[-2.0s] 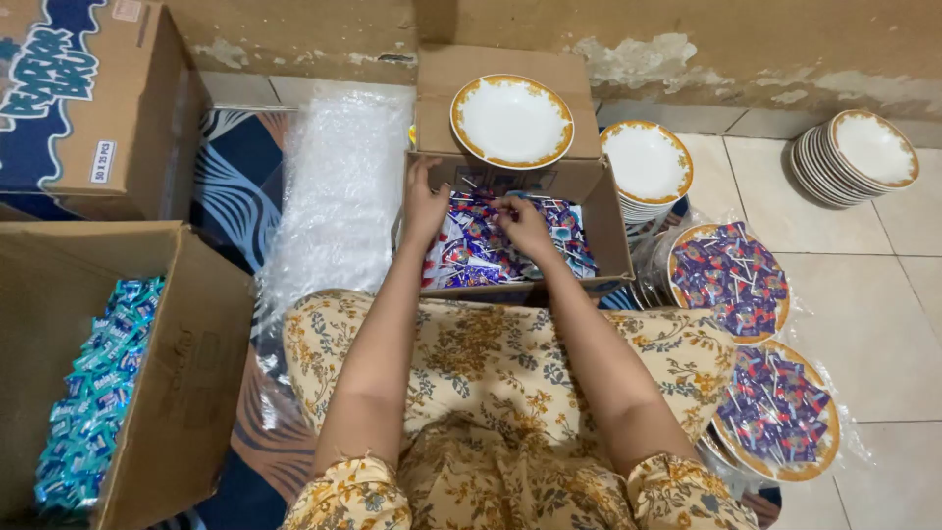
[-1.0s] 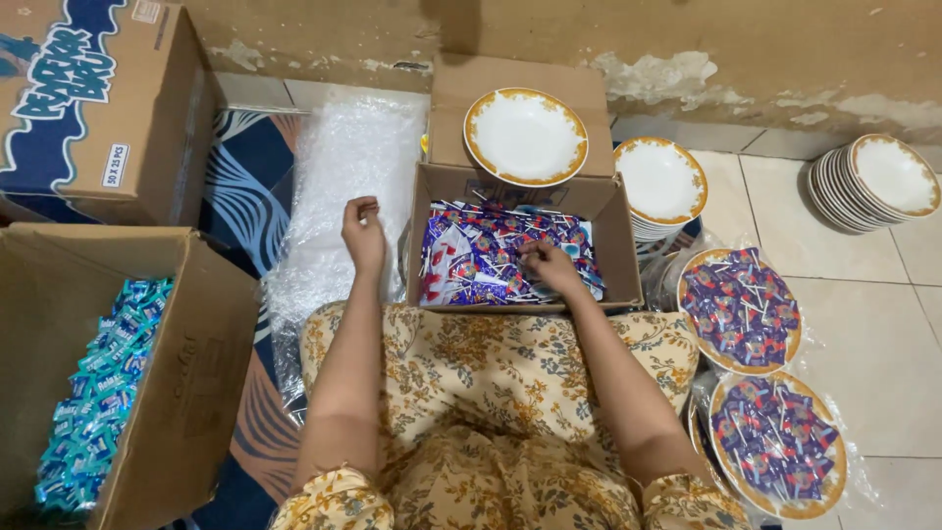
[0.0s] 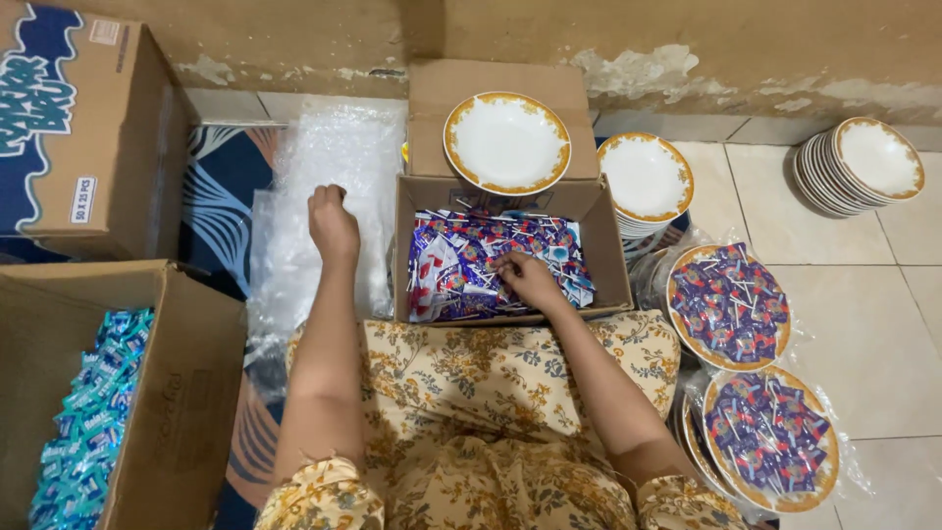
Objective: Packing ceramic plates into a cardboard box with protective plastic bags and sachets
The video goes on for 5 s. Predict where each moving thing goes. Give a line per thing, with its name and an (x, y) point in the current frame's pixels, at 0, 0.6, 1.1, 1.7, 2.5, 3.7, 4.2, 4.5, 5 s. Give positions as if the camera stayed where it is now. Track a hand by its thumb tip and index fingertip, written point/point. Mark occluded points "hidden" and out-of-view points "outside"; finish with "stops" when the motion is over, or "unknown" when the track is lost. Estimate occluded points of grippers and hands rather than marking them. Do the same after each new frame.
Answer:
white ceramic plate with gold rim: (506, 143) (506, 143) (506, 143) (506, 143) (522, 169) (525, 241) (523, 233) (519, 221) (518, 158)
clear plastic bag: (333, 213) (370, 111) (404, 154) (432, 126) (465, 109) (481, 136) (485, 139) (486, 141) (517, 141)
left hand: (333, 206)/(342, 196) (462, 168)/(467, 176) (470, 228)/(468, 221) (420, 194)/(436, 174) (432, 181)/(439, 137) (459, 224)/(474, 195) (443, 216)/(406, 170) (457, 207)/(452, 208) (463, 206)/(465, 200)
right hand: (497, 274)/(491, 267) (539, 193)/(537, 180) (506, 186)/(500, 158) (542, 169)/(534, 162) (562, 204)/(573, 197) (569, 222)/(565, 190) (566, 221)/(563, 203) (569, 218)/(572, 201) (541, 196)/(541, 199)

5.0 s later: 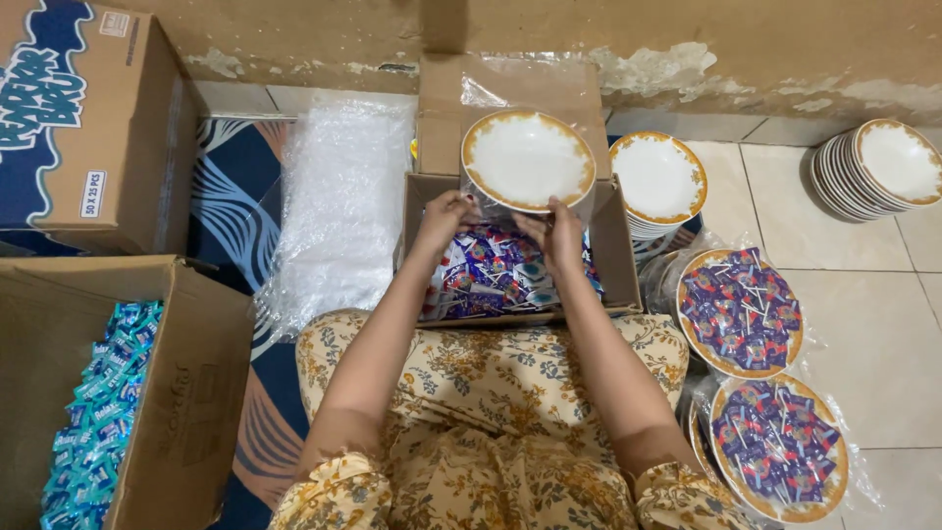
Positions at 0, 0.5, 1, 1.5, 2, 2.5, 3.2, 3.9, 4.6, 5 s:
white ceramic plate with gold rim: (528, 160) (525, 152) (515, 120) (522, 123) stops
clear plastic bag: (527, 140) (523, 142) (517, 146) (513, 150) (514, 152) (510, 149) (518, 153) stops
left hand: (470, 204)/(472, 198) (465, 223)/(467, 220) (464, 230)/(465, 226) (450, 220)/(447, 206) (457, 207)/(458, 198) (443, 233)/(455, 229) (461, 174)/(461, 192) (456, 197)/(450, 179) (462, 174)/(469, 175) (471, 174)/(469, 170)
right hand: (550, 197)/(550, 199) (550, 194)/(560, 192) (522, 176)/(536, 171) (518, 172)/(515, 163) (568, 226)/(606, 231) (575, 213)/(569, 200) (590, 184)/(588, 210) (589, 194)/(593, 185) (566, 185)/(565, 196) (576, 182)/(581, 185)

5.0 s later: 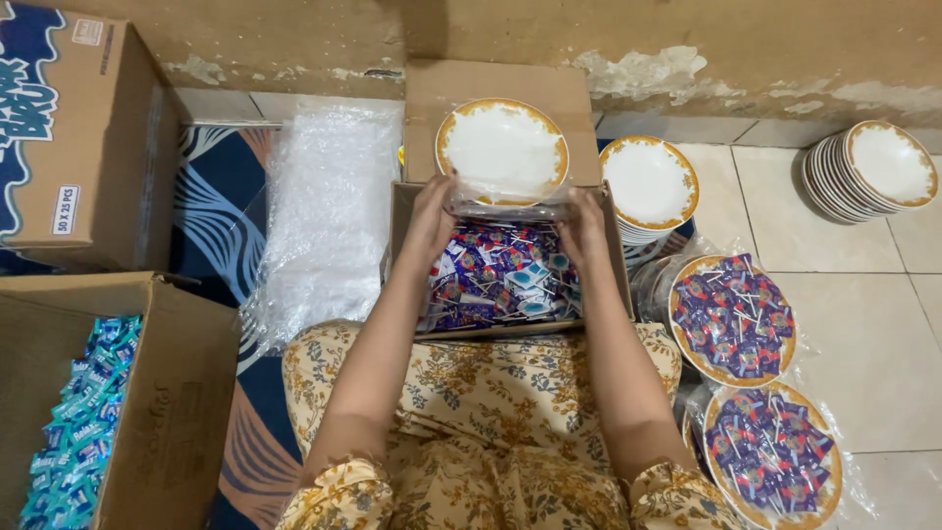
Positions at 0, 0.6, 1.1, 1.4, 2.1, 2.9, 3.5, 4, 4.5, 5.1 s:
purple wrapped lollipop: hidden hidden hidden hidden hidden hidden hidden hidden (498, 270) (509, 232)
left hand: (457, 181)/(455, 177) (446, 234)/(449, 208) (439, 192)/(446, 195) (434, 181)/(446, 185) (444, 208)/(434, 188) (440, 178)/(439, 185) (457, 189)/(444, 179) (448, 198)/(469, 165) (461, 299)/(457, 272) (435, 261)/(432, 257)
right hand: (563, 189)/(568, 191) (582, 203)/(587, 201) (555, 191)/(558, 200) (564, 196)/(565, 202) (561, 201)/(572, 189) (564, 191)/(559, 194) (569, 193)/(566, 188) (547, 197)/(541, 182) (496, 276)/(496, 270) (518, 221)/(526, 209)

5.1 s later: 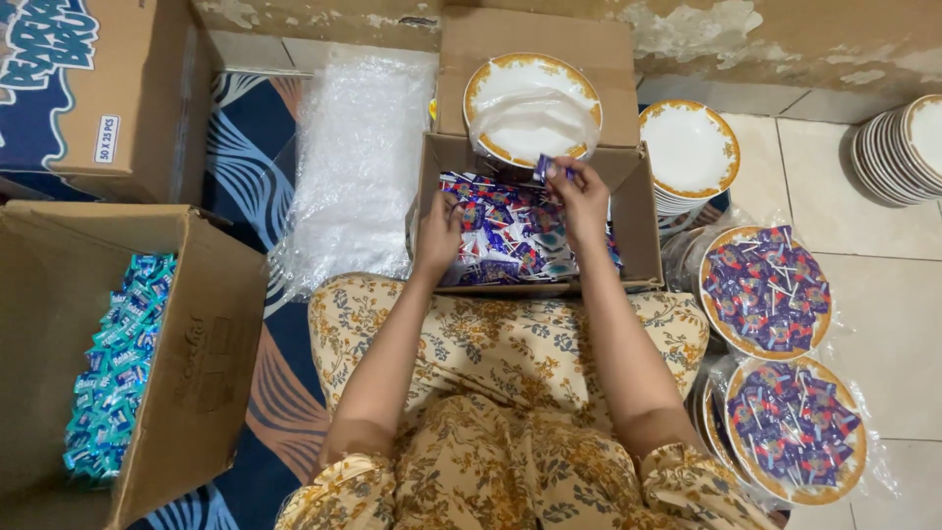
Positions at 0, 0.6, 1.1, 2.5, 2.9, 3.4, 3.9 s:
purple wrapped lollipop: (548, 169) (532, 120) (532, 120) (532, 120) hidden hidden hidden
left hand: (463, 211)/(460, 207) (474, 210)/(470, 194) (496, 237)/(503, 222) (492, 227)/(500, 207) (488, 214)/(488, 208) (486, 198)/(491, 177) (485, 222)/(485, 206)
right hand: (551, 171)/(559, 161) (510, 219)/(507, 210) (540, 171)/(552, 134) (525, 160)/(531, 146) (517, 139)/(520, 116) (525, 200)/(514, 193) (524, 153)/(524, 135)

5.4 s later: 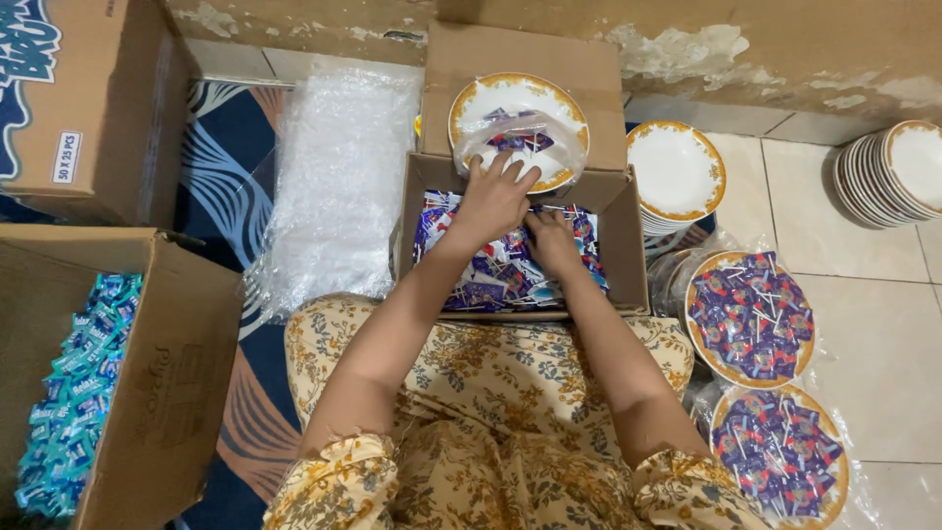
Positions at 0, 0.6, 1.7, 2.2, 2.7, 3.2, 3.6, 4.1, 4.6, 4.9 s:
purple wrapped lollipop: hidden hidden (489, 225) (482, 214) (458, 210) (452, 210) (469, 189) (495, 150) stops
purple wrapped lollipop: hidden hidden hidden (540, 241) (532, 241) (500, 152) (492, 156) hidden hidden hidden
purple wrapped lollipop: hidden hidden hidden hidden hidden hidden hidden hidden (560, 257) (574, 232)
left hand: (524, 197)/(536, 175) (540, 177)/(540, 165) (484, 242)/(499, 227) (480, 230)/(477, 224) (456, 221)/(455, 212) (451, 217)/(448, 207) (457, 193)/(448, 171) (520, 187)/(525, 171) (522, 274)/(544, 266) (526, 274)/(530, 269)
right hand: (528, 243)/(525, 222) (534, 225)/(530, 222) (544, 261)/(538, 245) (536, 253)/(533, 249) (528, 253)/(521, 234) (503, 187)/(498, 157) (558, 230)/(557, 222) (554, 262)/(552, 249) (552, 270)/(557, 255) (569, 237)/(569, 230)

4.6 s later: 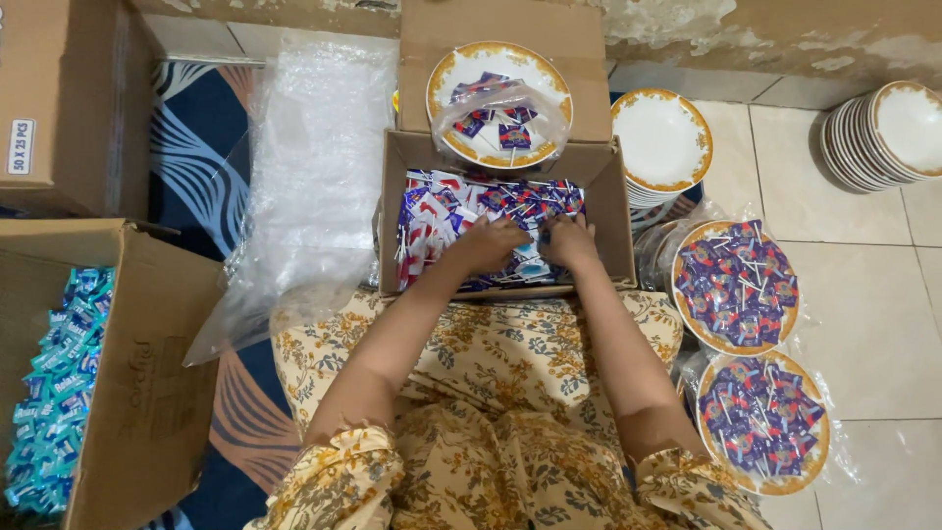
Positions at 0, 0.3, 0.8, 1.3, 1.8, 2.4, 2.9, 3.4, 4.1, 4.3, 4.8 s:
purple wrapped lollipop: (548, 233) (560, 207) (539, 147) (517, 138) (517, 138) (517, 138) (517, 138) (517, 138) hidden hidden hidden
purple wrapped lollipop: hidden (506, 228) (442, 195) (478, 127) (478, 132) (478, 132) (478, 132) (478, 132) hidden hidden hidden
purple wrapped lollipop: hidden hidden hidden hidden hidden (557, 227) (566, 227) (559, 169) (525, 132) stops
purple wrapped lollipop: hidden hidden hidden hidden hidden hidden (498, 232) (496, 205) (479, 131) (479, 131) (479, 123)
left hand: (509, 251)/(531, 242) (513, 251)/(517, 246) (448, 207)/(438, 183) (467, 151)/(482, 127) (501, 222)/(511, 214) (510, 255)/(516, 237) (504, 249)/(507, 237) (496, 207)/(500, 198) (501, 178)/(519, 155) (528, 187)/(545, 157) (520, 155)/(509, 135)
right hand: (540, 246)/(544, 231) (554, 211)/(555, 204) (542, 151)/(548, 140) (573, 218)/(568, 214) (552, 247)/(557, 225) (557, 235)/(552, 224) (563, 224)/(570, 197) (555, 167)/(562, 170) (559, 204)/(561, 193) (528, 259)/(525, 233) (532, 251)/(530, 232)

